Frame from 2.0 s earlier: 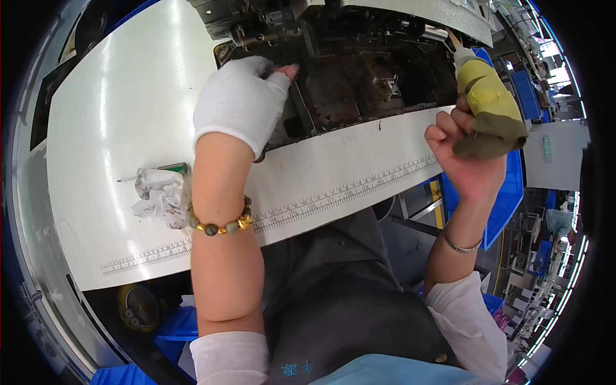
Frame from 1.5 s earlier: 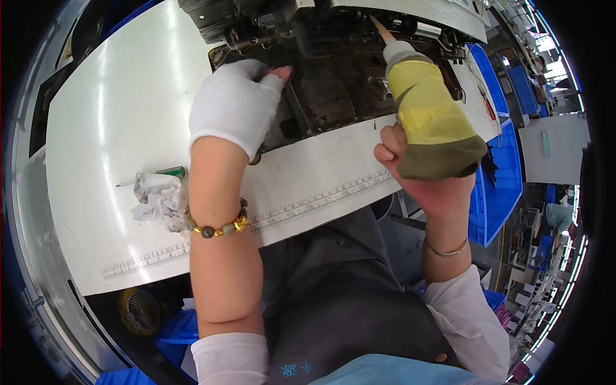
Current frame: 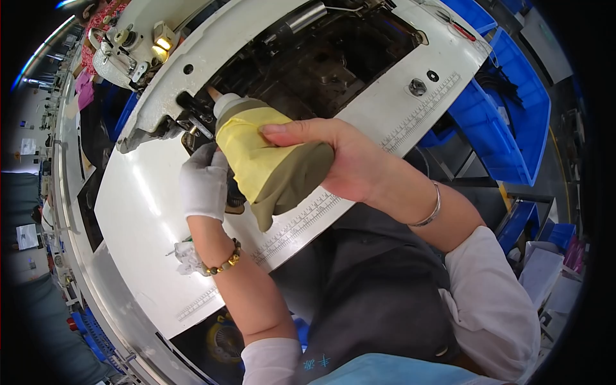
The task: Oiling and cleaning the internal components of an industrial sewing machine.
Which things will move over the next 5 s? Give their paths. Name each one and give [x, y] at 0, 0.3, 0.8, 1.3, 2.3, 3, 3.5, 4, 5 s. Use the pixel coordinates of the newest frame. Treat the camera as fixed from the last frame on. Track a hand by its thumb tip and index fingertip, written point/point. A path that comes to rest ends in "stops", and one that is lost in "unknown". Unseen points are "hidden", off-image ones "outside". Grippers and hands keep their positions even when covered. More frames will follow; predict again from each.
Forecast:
oil squeeze bottle with yellow and olive cloth wrap: [264, 152] [274, 157] [295, 143] [307, 135] [327, 122] [341, 105] [349, 92] [374, 78] [409, 43]
right hand: [272, 126]/[248, 145] [283, 135]/[259, 153] [309, 122]/[278, 137] unknown

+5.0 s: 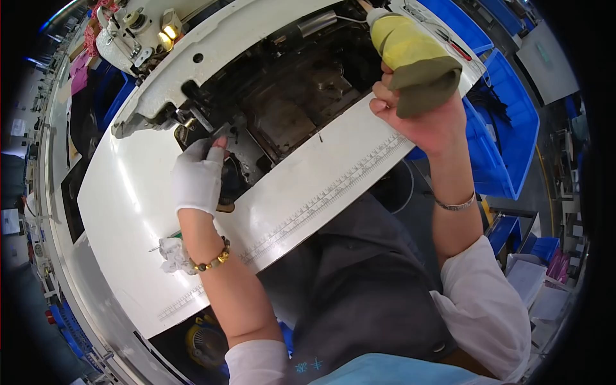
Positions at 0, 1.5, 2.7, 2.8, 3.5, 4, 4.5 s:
oil squeeze bottle with yellow and olive cloth wrap: [410, 58] [315, 148] [306, 138] [307, 138] [294, 144] [308, 131] [326, 117]
left hand: [219, 141]/[219, 147] [278, 134]/[290, 139] [270, 125]/[286, 113] [269, 125]/[283, 114] [244, 130]/[260, 120] [266, 111]/[278, 106] [289, 96]/[300, 96]
right hand: [427, 57]/[388, 60] [337, 127]/[314, 148] [326, 119]/[311, 143] [329, 117]/[312, 143] [321, 121]/[298, 141] [335, 108]/[311, 128] [351, 99]/[328, 117]

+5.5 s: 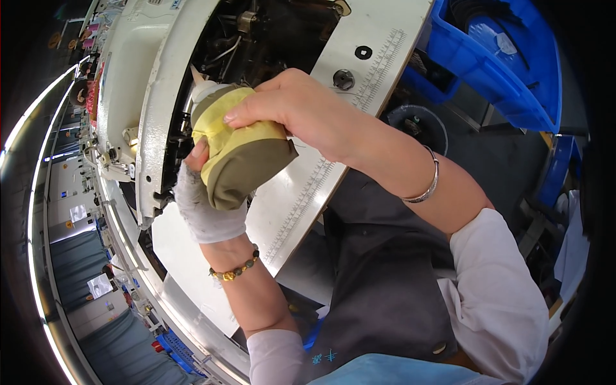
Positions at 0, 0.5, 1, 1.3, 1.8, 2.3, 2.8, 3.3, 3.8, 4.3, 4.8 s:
oil squeeze bottle with yellow and olive cloth wrap: [236, 138] [240, 128] [244, 161] [259, 180] [259, 183] [256, 189] [251, 193] [247, 196] [224, 190] [253, 133] [259, 132]
left hand: [189, 150]/[217, 122] [193, 137]/[220, 112] [205, 173]/[230, 142] [227, 193]/[247, 164] [232, 196]/[258, 174] [230, 203]/[258, 181] [227, 205]/[250, 184] [224, 209]/[247, 190] [207, 211]/[224, 186] [214, 169]/[245, 144] [213, 173]/[246, 147]
right hand: [234, 117]/[237, 131] [236, 107]/[239, 121] [243, 144]/[247, 152] [251, 167]/[253, 176] [254, 169]/[259, 176] [250, 174]/[254, 178] [244, 176]/[251, 180] [239, 179]/[247, 183] [220, 168]/[226, 176] [259, 94]/[259, 91] [268, 90]/[269, 83]

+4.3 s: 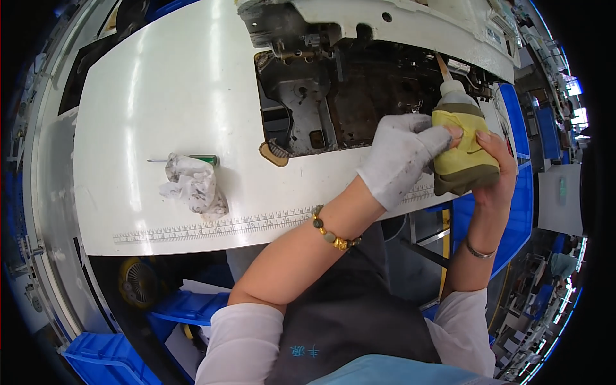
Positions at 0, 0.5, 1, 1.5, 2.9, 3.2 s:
oil squeeze bottle with yellow and olive cloth wrap: [462, 141] [460, 143] [463, 145] [471, 155] [505, 145] [509, 119]
left hand: [455, 128]/[451, 135] [453, 129]/[450, 138] [454, 131]/[451, 143] [466, 143]/[459, 155] [433, 250]/[426, 239] [406, 260]/[392, 247]
right hand: [484, 137]/[469, 125] [483, 140]/[470, 127] [487, 139]/[469, 127] [494, 143]/[474, 134] [505, 175]/[516, 146] [510, 149]/[523, 107]

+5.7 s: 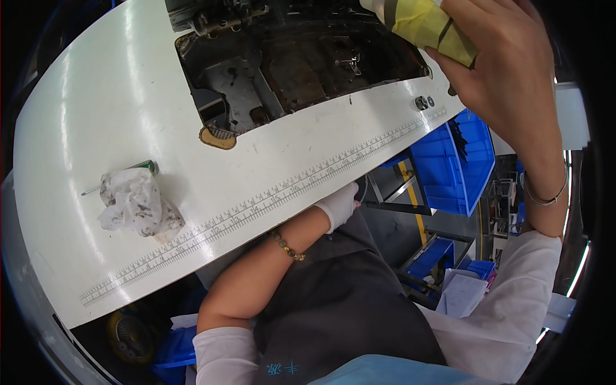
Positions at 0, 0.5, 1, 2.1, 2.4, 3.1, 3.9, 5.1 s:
left hand: [359, 202]/[347, 198] [357, 201]/[345, 199] [356, 201]/[343, 196] [350, 202]/[341, 194] [351, 202]/[341, 195] [351, 201]/[342, 193] [346, 180]/[343, 160] [320, 167]/[322, 147]

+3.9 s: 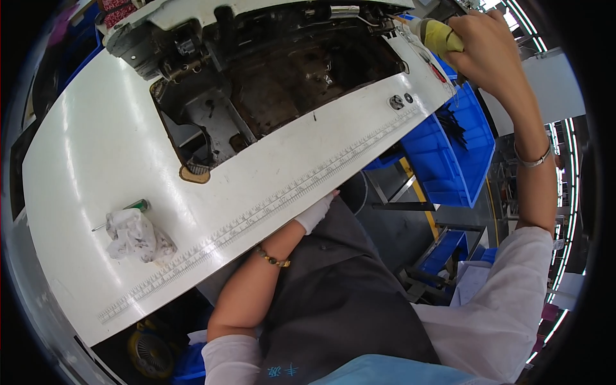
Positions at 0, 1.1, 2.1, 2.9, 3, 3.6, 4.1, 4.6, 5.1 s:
oil squeeze bottle with yellow and olive cloth wrap: [439, 38] [437, 35] [444, 28] [437, 25] [438, 28] [431, 29] [436, 34] [436, 15] [437, 11]
left hand: [335, 190]/[329, 171] [309, 180]/[309, 161] [327, 182]/[320, 162] [322, 184]/[318, 161] [323, 185]/[317, 160] [329, 181]/[326, 161] stops
right hand: [455, 52]/[460, 40] [463, 53]/[467, 49] [467, 47]/[473, 44] [458, 38]/[464, 38] [460, 40]/[465, 39] [451, 44]/[462, 39] [459, 44]/[467, 34] [452, 31]/[457, 19] [462, 21]/[465, 11]

